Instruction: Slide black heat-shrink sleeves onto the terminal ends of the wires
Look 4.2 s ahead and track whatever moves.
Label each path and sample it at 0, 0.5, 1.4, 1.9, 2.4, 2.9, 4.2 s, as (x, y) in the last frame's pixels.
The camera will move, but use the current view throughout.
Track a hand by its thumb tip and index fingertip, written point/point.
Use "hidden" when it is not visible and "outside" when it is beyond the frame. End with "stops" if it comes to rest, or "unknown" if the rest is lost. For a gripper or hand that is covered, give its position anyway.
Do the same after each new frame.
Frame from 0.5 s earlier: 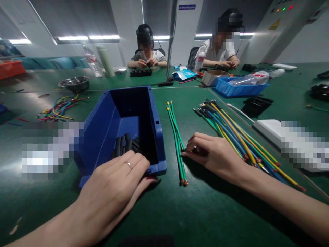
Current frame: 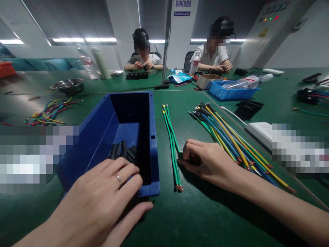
dark blue plastic bin: (117, 143) (125, 145) stops
green-yellow wire with ring terminal: (177, 145) (174, 151) (169, 141) (170, 144) (172, 147) (171, 150) (185, 150)
left hand: (147, 191)/(143, 185) (144, 193)/(148, 181) (150, 194)/(148, 173) (152, 194)/(148, 170) (151, 191)/(145, 180) (152, 195)/(145, 191) (149, 196)/(144, 193)
right hand: (183, 159)/(188, 162) (183, 182)/(185, 186) (171, 176)/(164, 154) (168, 193)/(163, 167) (171, 193)/(174, 186) (170, 194)/(169, 192) (175, 199)/(190, 184)

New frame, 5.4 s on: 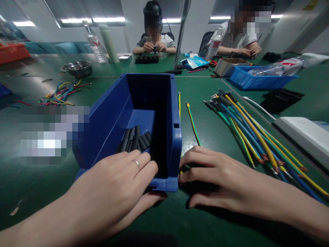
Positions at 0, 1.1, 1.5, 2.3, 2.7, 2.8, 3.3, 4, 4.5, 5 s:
green-yellow wire with ring terminal: (199, 143) (204, 151) (204, 149) (199, 166) (206, 166) (207, 167) (218, 156) (257, 181) (246, 186) (235, 192)
black heat-shrink sleeve: hidden hidden hidden hidden hidden (152, 173) (150, 174) (144, 166) (152, 175) (161, 191)
left hand: (161, 181)/(152, 182) (156, 185)/(158, 173) (157, 183)/(157, 172) (166, 185)/(157, 177) (168, 189)/(157, 175) (165, 187)/(159, 172) (146, 174)/(162, 170) (144, 160)/(156, 151) (151, 177)/(163, 162) (159, 193)/(168, 177)
right hand: (188, 203)/(179, 188) (187, 188)/(182, 188) (180, 179)/(175, 177) (195, 150)/(187, 143) (195, 148)/(196, 147) (200, 148)/(197, 150) (220, 160)/(208, 155) (223, 177)/(217, 186) (214, 185)/(199, 183) (201, 194)/(192, 186)

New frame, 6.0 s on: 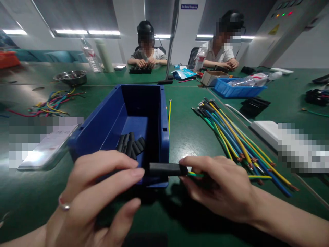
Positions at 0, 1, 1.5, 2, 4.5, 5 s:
green-yellow wire with ring terminal: (218, 177) (207, 189) (209, 178) (231, 160) (195, 145) (199, 152)
black heat-shrink sleeve: (168, 169) (166, 193) (165, 182) (172, 172) (157, 152) (158, 163)
right hand: (188, 174)/(181, 172) (179, 193)/(177, 196) (201, 181)/(188, 175) (201, 165)/(203, 163) (225, 134)/(238, 155) (209, 146)/(207, 157)

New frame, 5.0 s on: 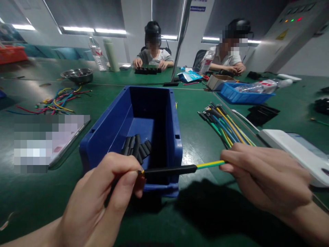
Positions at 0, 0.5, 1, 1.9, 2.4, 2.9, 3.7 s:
green-yellow wire with ring terminal: (216, 163) (287, 110) (252, 126) (239, 141) hidden hidden hidden
black heat-shrink sleeve: (171, 172) (258, 79) (224, 101) (217, 116) hidden hidden hidden
left hand: (126, 165)/(138, 175) (152, 178)/(158, 173) (165, 197)/(156, 168) (161, 199)/(154, 173) (160, 193)/(156, 171) unknown
right hand: (224, 156)/(221, 168) (281, 109)/(265, 116) (233, 117)/(240, 125) (217, 129)/(230, 111) (218, 123)/(221, 114) (215, 127)/(226, 108) (175, 187)/(169, 155)

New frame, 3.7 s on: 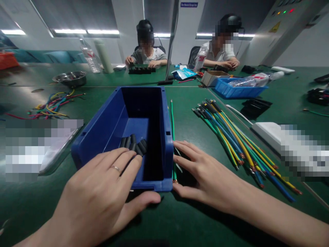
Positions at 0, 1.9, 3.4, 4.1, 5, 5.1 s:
green-yellow wire with ring terminal: (174, 139) (237, 111) (203, 178) (211, 178) stops
left hand: (157, 193)/(142, 161) (153, 190)/(148, 166) (156, 193)/(143, 173) (140, 179)/(151, 174) (134, 185)/(151, 161) (137, 183)/(152, 161)
right hand: (170, 185)/(164, 154) (230, 110)/(223, 119) (192, 173)/(179, 167) (189, 172)/(179, 172) (190, 177)/(184, 178) (190, 176)/(184, 176)

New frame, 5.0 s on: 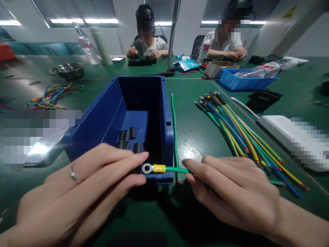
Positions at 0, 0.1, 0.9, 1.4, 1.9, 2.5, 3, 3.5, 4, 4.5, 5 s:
green-yellow wire with ring terminal: (211, 175) (212, 174) (214, 181) (215, 170) (215, 169) (217, 171) (215, 171) (215, 170) (213, 170) (218, 173) (211, 174)
black heat-shrink sleeve: (135, 170) (138, 169) (144, 180) (153, 163) (159, 163) (164, 168) (165, 171) (164, 171) (163, 170) (166, 173) (159, 173)
left hand: (131, 179)/(149, 154) (133, 177)/(150, 154) (145, 185)/(160, 170) (131, 178)/(141, 143) (134, 165)/(143, 157) (141, 173)/(151, 165) (143, 170)/(153, 165) (141, 169)/(153, 165) (130, 170)/(153, 163) (135, 172)/(153, 171) (137, 167)/(149, 172)
right hand: (190, 171)/(184, 172) (191, 171)/(184, 170) (186, 179)/(177, 172) (193, 168)/(188, 165) (194, 166)/(189, 163) (191, 167)/(185, 166) (192, 169)/(178, 162) (195, 168)/(176, 160) (201, 169)/(176, 164) (198, 168)/(177, 164) (199, 176)/(173, 169)

